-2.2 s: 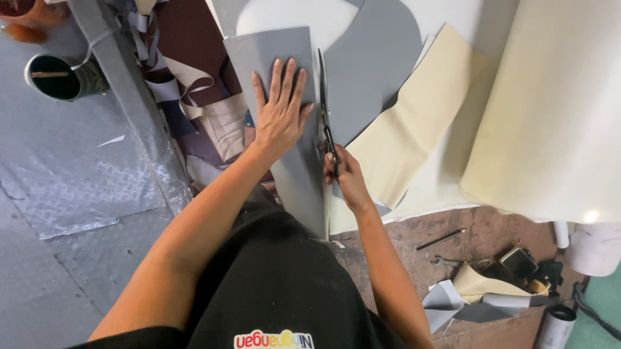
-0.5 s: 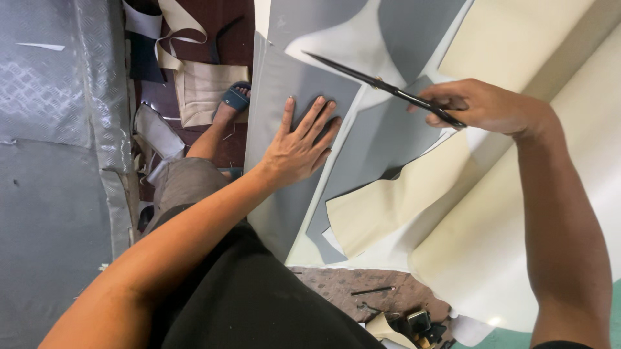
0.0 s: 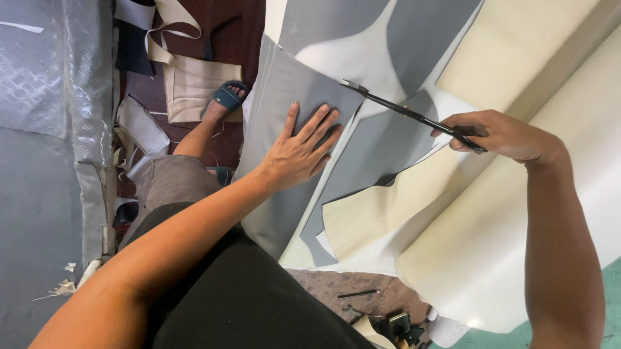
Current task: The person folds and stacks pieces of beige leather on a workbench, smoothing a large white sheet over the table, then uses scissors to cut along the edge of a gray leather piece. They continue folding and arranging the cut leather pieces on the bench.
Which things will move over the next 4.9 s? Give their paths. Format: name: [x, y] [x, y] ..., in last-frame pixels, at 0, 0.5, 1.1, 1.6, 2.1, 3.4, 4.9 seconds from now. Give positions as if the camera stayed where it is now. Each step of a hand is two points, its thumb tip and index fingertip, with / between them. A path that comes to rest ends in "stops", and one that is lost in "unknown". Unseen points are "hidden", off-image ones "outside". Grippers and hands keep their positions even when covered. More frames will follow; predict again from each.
black scissors: [406, 111] [392, 105] [372, 94] [326, 72] [275, 52] [355, 211] [338, 267]
rectangular gray leather piece on foam: [291, 145] [291, 145] [291, 145] [291, 145] [291, 145] [285, 149] [345, 337]
left hand: [328, 157]/[340, 128] [329, 158]/[340, 129] [330, 157]/[341, 127] [333, 157]/[341, 125] [333, 156]/[342, 124] [319, 114]/[349, 74] [311, 269]/[333, 264]
right hand: [459, 143]/[442, 136] [429, 140]/[417, 127] [385, 128]/[413, 139] [340, 97]/[366, 107] [280, 68]/[312, 82] [334, 242]/[341, 233] outside

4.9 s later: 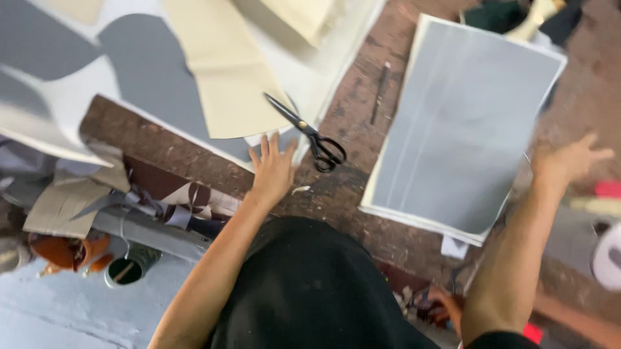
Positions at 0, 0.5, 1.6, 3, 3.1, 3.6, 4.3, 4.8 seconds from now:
black scissors: [307, 130] [307, 126] [143, 146] [61, 100] [54, 96] [36, 87] outside outside
left hand: [297, 162]/[300, 136] [234, 188]/[228, 172] [96, 122]/[74, 101] [67, 113]/[14, 74] [66, 112]/[13, 73] [64, 111]/[10, 73] [62, 113]/[6, 75] [61, 114]/[7, 78]
right hand: [543, 136]/[584, 129] [337, 165]/[339, 143] [203, 166]/[209, 174] [130, 123]/[134, 127] [126, 120]/[127, 123] [103, 109]/[113, 115] [42, 85]/[57, 92] [21, 70]/[30, 77]

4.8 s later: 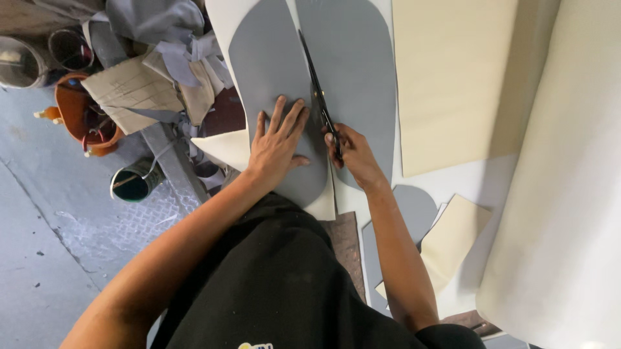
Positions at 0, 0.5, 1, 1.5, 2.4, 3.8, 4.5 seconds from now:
black scissors: [320, 101] [315, 67] [316, 48] [392, 110] [409, 166] stops
curved gray leather piece on foam: [277, 99] [277, 99] [277, 99] [276, 109] [378, 165] outside outside
large white foam sheet: [456, 179] [456, 179] [456, 179] [456, 179] [456, 179] [411, 114] [393, 118]
left hand: [305, 165]/[305, 110] [306, 167]/[305, 112] [306, 168]/[304, 113] [248, 89]/[224, 65] [392, 146]/[422, 119] [321, 122]/[315, 116] [293, 131]/[281, 133]
right hand: [331, 136]/[324, 134] [328, 104]/[321, 106] [328, 76]/[322, 81] [383, 149]/[384, 135] [375, 244]/[372, 206] [380, 290]/[380, 293] [363, 301]/[361, 305]

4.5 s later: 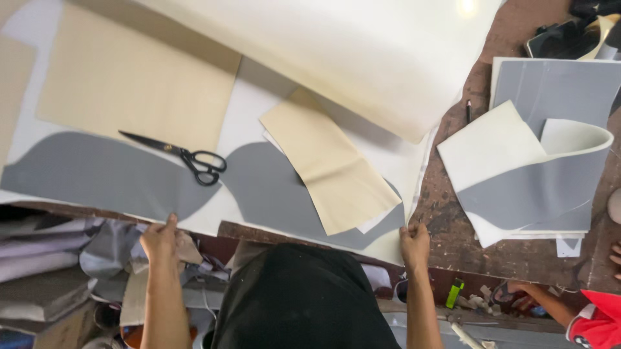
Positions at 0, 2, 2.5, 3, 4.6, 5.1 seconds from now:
large white foam sheet: [247, 107] [310, 44] stops
large cream-white roll: [349, 48] outside outside outside outside outside
left hand: [173, 212]/[172, 223] outside unknown
right hand: [403, 225]/[408, 228] outside unknown

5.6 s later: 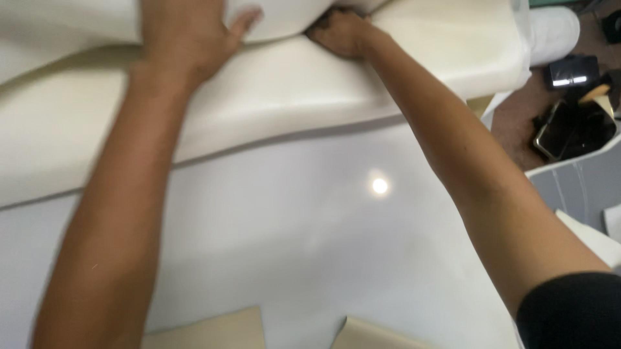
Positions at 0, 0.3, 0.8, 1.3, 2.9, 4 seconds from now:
large white foam sheet: [306, 233] [306, 233] [306, 233] [306, 233] [314, 254] [270, 298]
large cream-white roll: [272, 73] [266, 69] [297, 81] [299, 85] [307, 125] hidden
left hand: [262, 22]/[225, 2] [249, 43]/[239, 14] [233, 37]/[226, 28] [220, 42]/[214, 26] [217, 117]/[217, 85] outside
right hand: [313, 31]/[320, 30] [329, 37]/[323, 31] [414, 30]/[405, 15] [424, 66]/[437, 40] [529, 199]/[523, 195] outside

